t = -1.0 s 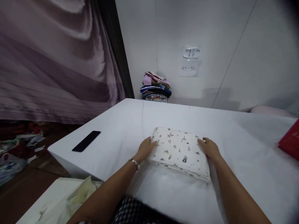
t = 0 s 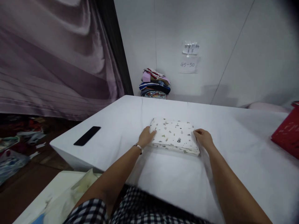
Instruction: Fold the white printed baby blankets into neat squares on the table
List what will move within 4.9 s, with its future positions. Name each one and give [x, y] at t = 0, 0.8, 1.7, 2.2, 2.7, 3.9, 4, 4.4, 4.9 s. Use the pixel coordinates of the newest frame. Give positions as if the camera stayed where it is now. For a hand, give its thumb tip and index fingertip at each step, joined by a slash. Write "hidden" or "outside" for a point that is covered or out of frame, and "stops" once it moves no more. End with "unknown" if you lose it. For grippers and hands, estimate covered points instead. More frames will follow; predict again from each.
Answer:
left hand: [155, 131]/[150, 127] [162, 144]/[164, 145] [167, 146]/[168, 146] [165, 146]/[168, 147] [165, 145]/[166, 147] [166, 148]/[169, 148] [166, 149]/[169, 148] [156, 146]/[158, 144] [146, 146]/[148, 142]
right hand: [194, 132]/[193, 132] [180, 148]/[179, 148] [182, 148]/[181, 150] [182, 147]/[180, 149] [181, 150]/[179, 149] [188, 150]/[182, 150] [185, 150]/[178, 149] [180, 151]/[176, 151] [180, 150]/[177, 150]

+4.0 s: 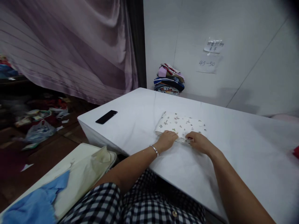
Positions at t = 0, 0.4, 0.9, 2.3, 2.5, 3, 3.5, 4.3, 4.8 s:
left hand: [175, 139]/[177, 139] [165, 135]/[167, 134] [156, 133]/[159, 130] [169, 139]/[170, 133] [169, 135]/[170, 132] [163, 129]/[160, 124] [172, 131]/[172, 125] [172, 131]/[172, 127] [193, 149]/[194, 137]
right hand: [193, 143]/[186, 141] [189, 143]/[184, 143] [188, 142]/[185, 142] [203, 142]/[204, 145] [209, 137]/[208, 139] [202, 134]/[206, 126] [203, 131]/[205, 132] [204, 132]/[206, 136] [204, 130]/[206, 135]

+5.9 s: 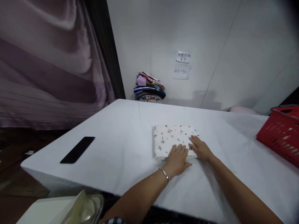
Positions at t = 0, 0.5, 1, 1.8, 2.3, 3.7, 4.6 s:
folded white printed baby blanket: [176, 140] [176, 141] [177, 141] [183, 143] [186, 159] [181, 161] [182, 159]
left hand: [192, 164]/[188, 149] [159, 154]/[162, 152] [157, 161]/[166, 152] [156, 149]/[164, 134] [157, 133]/[157, 131] [160, 136]/[158, 139] [160, 136]/[158, 139]
right hand: [190, 145]/[189, 138] [191, 144]/[189, 138] [203, 159]/[194, 150] [214, 147]/[202, 137] [205, 132]/[201, 126] [190, 133]/[190, 134] [196, 139]/[198, 133]

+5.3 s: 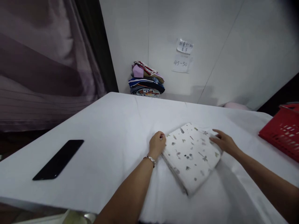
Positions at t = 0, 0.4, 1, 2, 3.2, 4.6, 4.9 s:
folded white printed baby blanket: [191, 154] [188, 144] [190, 139] [192, 148] [195, 146] [192, 147] [192, 147]
left hand: [164, 137]/[165, 137] [166, 138]/[167, 137] [168, 140]/[166, 139] [181, 162]/[175, 162] [179, 147]/[176, 149] [177, 135]/[177, 140] [177, 134]/[177, 139]
right hand: [211, 137]/[212, 130] [192, 125]/[191, 121] [186, 163]/[181, 156] [206, 174]/[201, 171] [185, 153]/[184, 144] [193, 144]/[192, 137] [193, 144]/[192, 138]

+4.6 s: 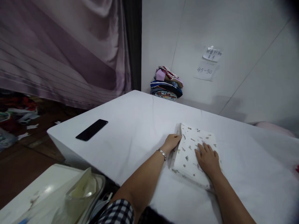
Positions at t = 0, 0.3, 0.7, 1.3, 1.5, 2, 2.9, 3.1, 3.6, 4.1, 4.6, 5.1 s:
folded white printed baby blanket: [195, 153] [195, 153] [195, 153] [195, 153] [195, 153] [196, 153] [196, 155] [197, 157] [195, 148] [202, 147] stops
left hand: [182, 137]/[181, 142] [182, 136]/[182, 141] [182, 136]/[182, 141] [181, 138]/[178, 139] [182, 139]/[177, 137] [180, 139]/[178, 140] [181, 141]/[178, 142] [181, 140]/[178, 142] [187, 144]/[184, 147] [179, 133]/[181, 137] [177, 130]/[178, 133] [178, 128]/[178, 131]

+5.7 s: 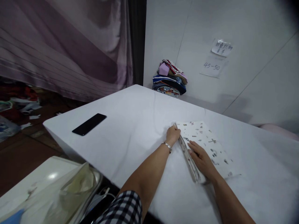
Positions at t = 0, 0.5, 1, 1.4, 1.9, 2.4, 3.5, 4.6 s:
folded white printed baby blanket: [205, 149] [204, 149] [205, 147] [211, 145] [211, 146] [215, 145] [215, 145] [216, 155]
left hand: [179, 130]/[179, 132] [178, 131]/[178, 131] [179, 132]/[173, 125] [183, 141]/[181, 138] [184, 136]/[181, 137] [193, 142]/[187, 142] [193, 141]/[188, 142] [185, 137]/[186, 136]
right hand: [189, 151]/[187, 144] [189, 151]/[187, 144] [203, 173]/[194, 157] [227, 174]/[221, 161] [202, 156]/[200, 146] [213, 163]/[208, 153] [201, 160]/[197, 150] [217, 178]/[211, 168]

